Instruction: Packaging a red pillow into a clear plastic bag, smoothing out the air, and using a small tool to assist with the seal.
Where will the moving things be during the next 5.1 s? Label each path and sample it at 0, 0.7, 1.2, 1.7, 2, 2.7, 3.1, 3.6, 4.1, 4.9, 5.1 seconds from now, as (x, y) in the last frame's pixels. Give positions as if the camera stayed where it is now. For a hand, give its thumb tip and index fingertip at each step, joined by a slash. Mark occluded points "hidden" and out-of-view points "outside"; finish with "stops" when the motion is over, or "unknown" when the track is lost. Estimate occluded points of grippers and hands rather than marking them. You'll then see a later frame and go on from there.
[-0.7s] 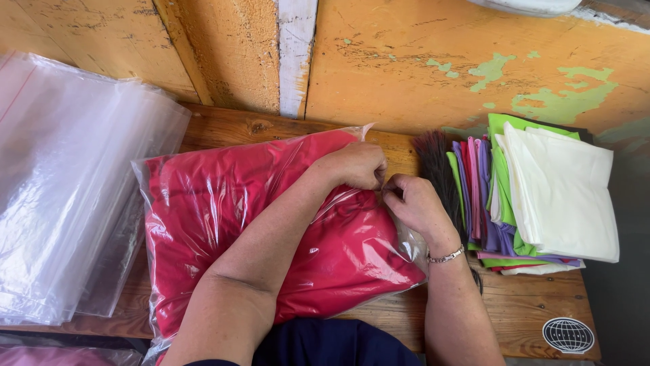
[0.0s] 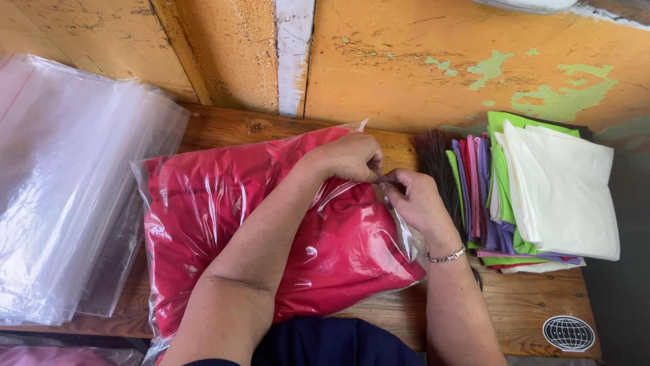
red pillow in clear plastic bag: (279, 229) (280, 229) (279, 230) (279, 231) (279, 231) (279, 231) (279, 229) (269, 221) (277, 214) (239, 232) (248, 224)
left hand: (375, 180)/(375, 179) (376, 180)/(374, 175) (375, 182)/(373, 180) (373, 187)/(373, 186) (377, 188)/(377, 188) (378, 191)/(378, 190) (388, 175)/(390, 162) (400, 226)/(396, 208) (394, 220)/(394, 204) (353, 223)/(355, 211) (371, 207)/(378, 188)
right hand: (386, 186)/(379, 184) (391, 197)/(389, 199) (391, 208)/(393, 213) (388, 207)/(389, 209) (380, 207)/(378, 205) (384, 197)/(381, 195) (387, 199)/(387, 198) (389, 172)/(391, 181) (383, 183)/(386, 183) (360, 213)/(370, 219) (381, 206)/(382, 211)

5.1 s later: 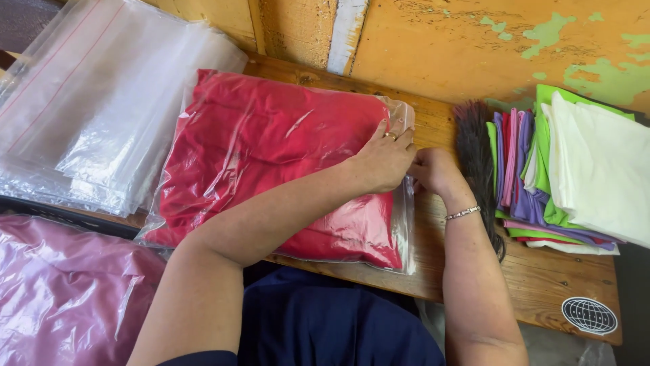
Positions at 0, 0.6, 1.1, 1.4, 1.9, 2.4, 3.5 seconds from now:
left hand: (402, 163)/(412, 147) (401, 175)/(404, 146) (400, 176)/(405, 147) (400, 176)/(405, 147) (401, 172)/(407, 141) (399, 174)/(406, 146) (407, 174)/(409, 146)
right hand: (411, 170)/(411, 174) (410, 177)/(413, 181) (405, 184)/(410, 184) (406, 188)/(406, 191) (410, 171)/(408, 169) (404, 199)/(404, 197) (416, 248)/(415, 258)

